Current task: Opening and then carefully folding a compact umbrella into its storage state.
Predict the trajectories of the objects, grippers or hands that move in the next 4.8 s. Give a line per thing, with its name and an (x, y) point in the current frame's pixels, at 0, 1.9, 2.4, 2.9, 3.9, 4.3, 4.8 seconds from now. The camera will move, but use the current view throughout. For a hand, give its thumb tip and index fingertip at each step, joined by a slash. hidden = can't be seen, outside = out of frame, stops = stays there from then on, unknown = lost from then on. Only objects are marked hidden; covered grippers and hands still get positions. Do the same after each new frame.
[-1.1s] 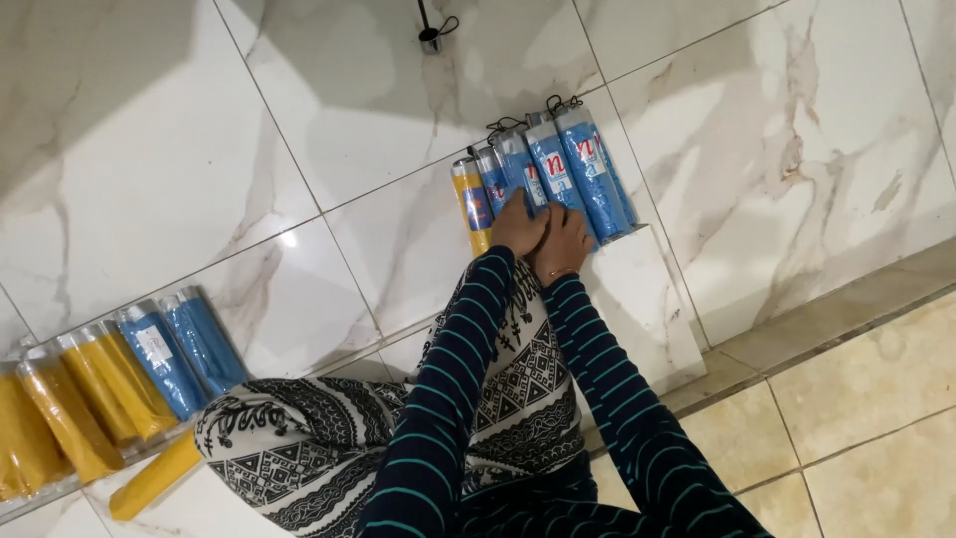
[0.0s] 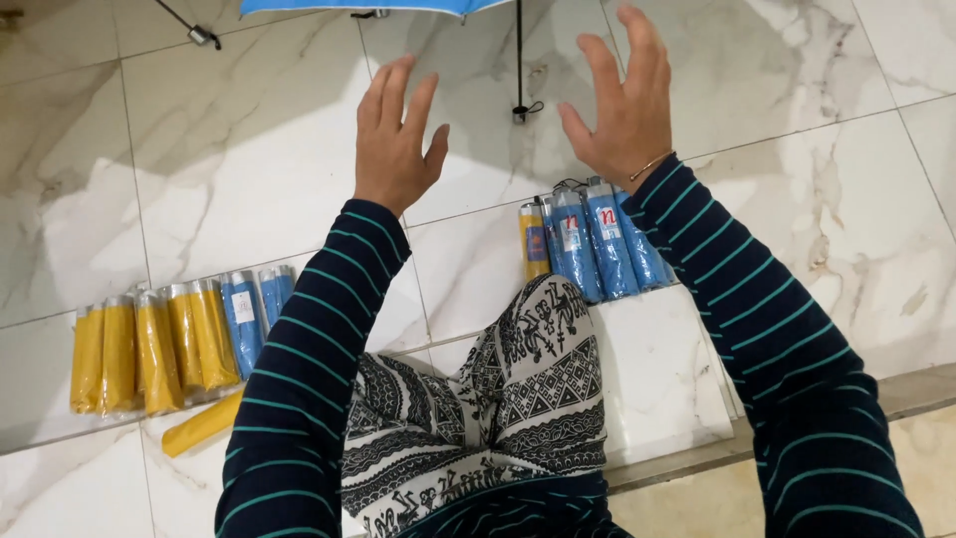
blue compact umbrella with silver lining: (448, 9) (532, 21) (522, 48) (544, 95) (582, 108) (588, 105) (580, 123)
right hand: (559, 96)/(582, 41) outside (536, 181)/(529, 183) (604, 150)/(584, 143) (584, 342)/(558, 325) (576, 338)/(549, 316) (651, 279)/(614, 236)

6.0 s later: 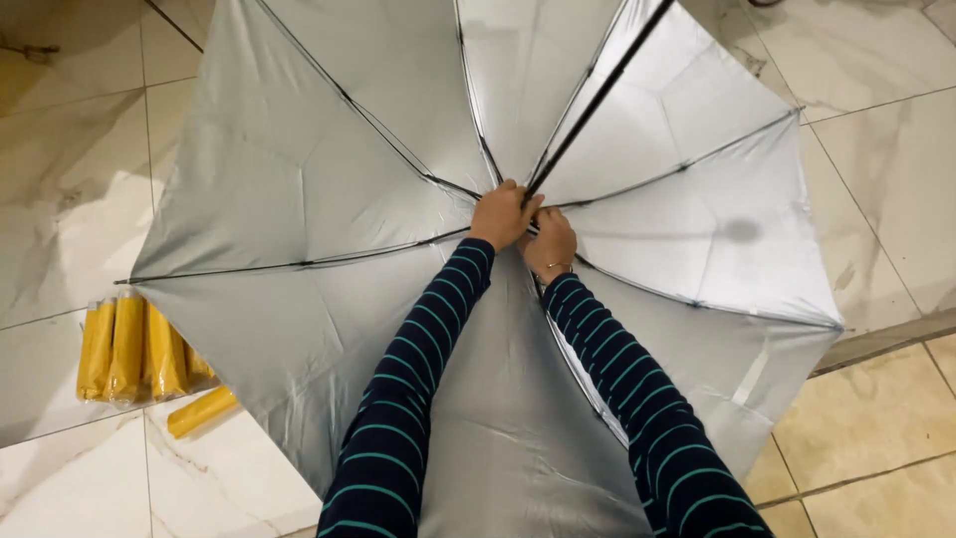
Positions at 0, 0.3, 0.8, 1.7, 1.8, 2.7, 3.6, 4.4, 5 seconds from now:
blue compact umbrella with silver lining: (508, 239) (519, 254) (535, 265) (555, 271) (556, 270) (560, 269) (570, 276) (562, 276) (559, 276)
left hand: (540, 202)/(527, 200) (562, 228)/(548, 222) (589, 207)/(584, 204) (580, 207)/(577, 212) (580, 208)/(576, 213) (578, 206)/(577, 209) (593, 218)/(583, 221) (576, 305)/(575, 268) (559, 360)/(558, 345)
right hand: (526, 227)/(531, 222) (540, 244)/(548, 238) (542, 256)/(546, 255) (546, 263)/(547, 255) (547, 264)/(547, 258) (556, 238)/(560, 247) (577, 229)/(587, 250) (562, 246)/(564, 240) (563, 250)/(559, 244)

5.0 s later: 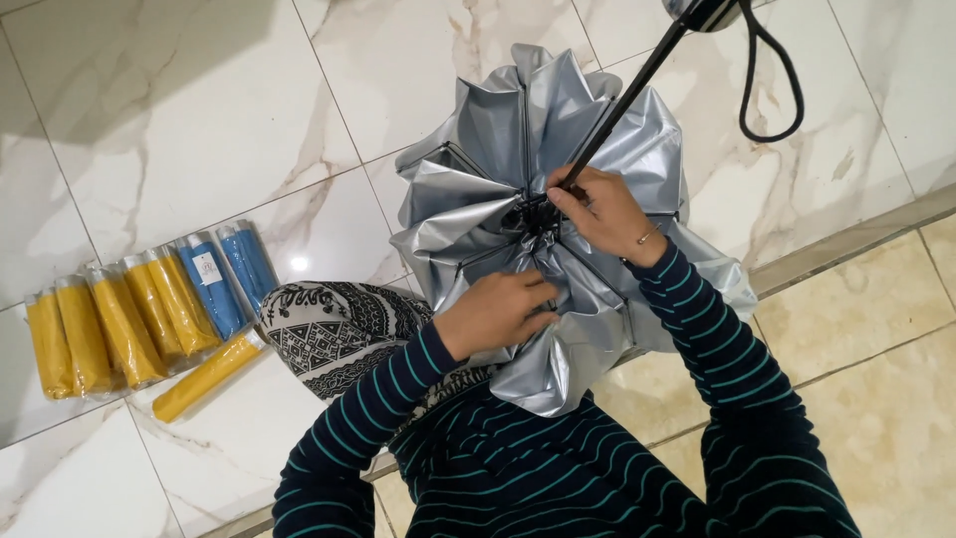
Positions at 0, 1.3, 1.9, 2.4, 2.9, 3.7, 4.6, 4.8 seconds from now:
blue compact umbrella with silver lining: (550, 221) (549, 201) (550, 195) stops
left hand: (557, 318)/(555, 299) (492, 261)/(480, 245) (513, 243)/(506, 217) (526, 250)/(550, 190) (535, 261)/(554, 187) (535, 257)/(548, 180) (532, 277)/(521, 256) (513, 268)/(501, 270)
right hand: (552, 189)/(546, 182) (555, 192)/(544, 176) (555, 194)/(544, 177) (558, 193)/(547, 174) (542, 196)/(539, 176) (539, 223)/(546, 169) (542, 191)/(545, 169) (545, 188)/(547, 168)

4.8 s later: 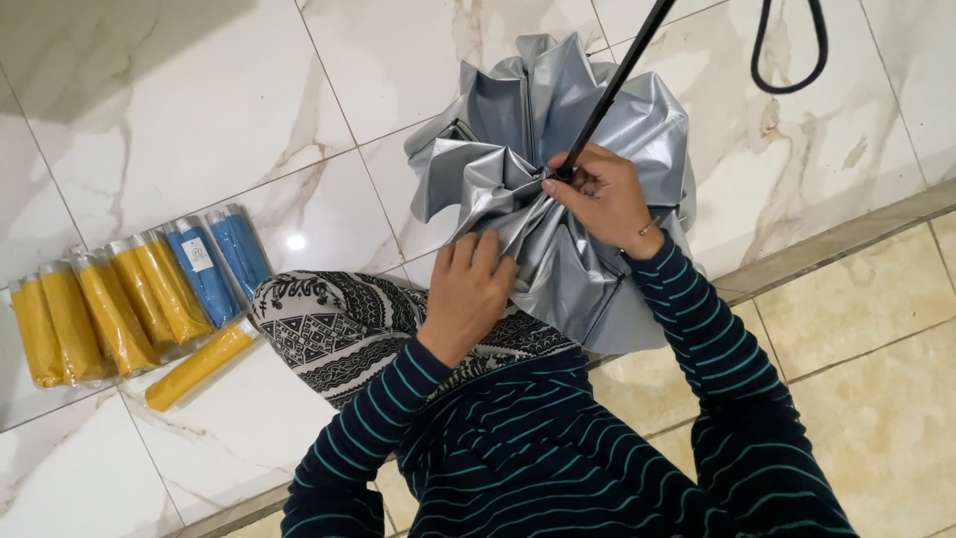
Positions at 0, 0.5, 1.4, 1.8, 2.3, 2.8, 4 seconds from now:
left hand: (513, 266)/(501, 269) (526, 297)/(526, 295) (580, 289)/(568, 227) (531, 211)/(541, 193) (545, 233)/(564, 185) (547, 218)/(559, 183) (517, 262)/(505, 267)
right hand: (548, 182)/(550, 161) (550, 178)/(553, 159) (556, 197)/(560, 175) (562, 195)/(564, 169) (562, 198)/(565, 171) (557, 195)/(562, 166) (580, 170)/(584, 155)

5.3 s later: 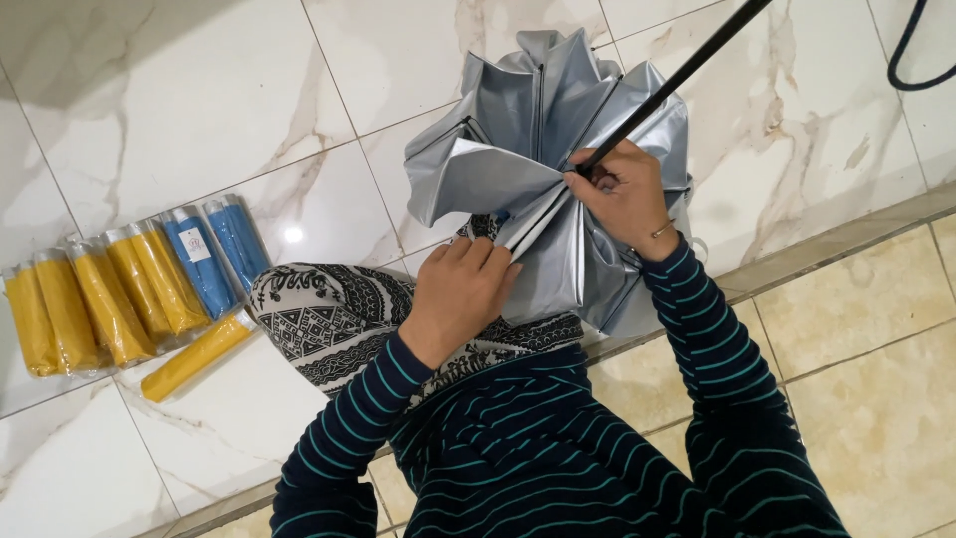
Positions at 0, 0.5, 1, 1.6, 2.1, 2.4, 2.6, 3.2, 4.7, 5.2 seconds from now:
blue compact umbrella with silver lining: (559, 173) (555, 177) (549, 191) (549, 194) (547, 194) (553, 194) (555, 191) (560, 188) (560, 181) (564, 181)
left hand: (511, 262)/(495, 266) (509, 288)/(512, 294) (593, 281)/(567, 204) (524, 271)/(524, 248) (461, 215)/(465, 217) (491, 235)/(494, 202) (517, 255)/(531, 202) (552, 275)/(540, 251) (561, 287)/(541, 292) (521, 285)/(520, 285)
right hand: (571, 172)/(574, 155) (571, 172)/(573, 156) (565, 201)/(563, 181) (571, 196)/(576, 179) (566, 203)/(568, 183) (562, 205)/(564, 186) (556, 206)/(559, 187) (555, 200)/(556, 192) (569, 182)/(571, 173) (575, 177)/(577, 168)

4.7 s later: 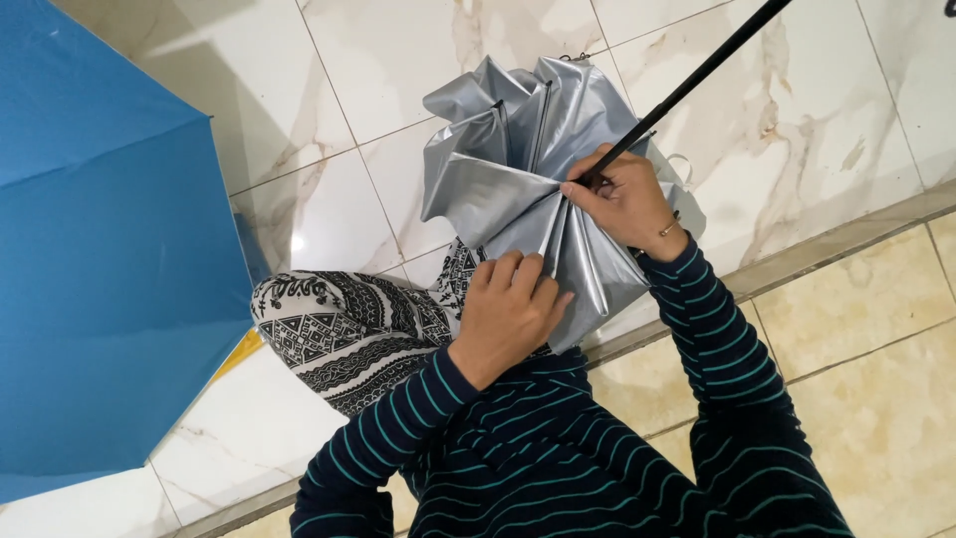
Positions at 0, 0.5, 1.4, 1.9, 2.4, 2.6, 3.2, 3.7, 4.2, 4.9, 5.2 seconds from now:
left hand: (559, 290)/(539, 295) (519, 289)/(518, 289) (480, 219)/(484, 192) (521, 278)/(576, 205) (546, 284)/(585, 198) (550, 284)/(582, 194) (551, 301)/(542, 271) (520, 279)/(512, 281) (556, 294)/(542, 249) (524, 239)/(526, 209) (491, 194)/(478, 132)
right hand: (565, 186)/(567, 177) (571, 181)/(572, 172) (571, 214)/(567, 205) (569, 201)/(564, 182) (575, 197)/(576, 182) (572, 196)/(575, 181) (572, 189)/(582, 182) (577, 185)/(582, 175) (576, 185)/(580, 174) (581, 204)/(585, 197) (579, 208)/(582, 194)

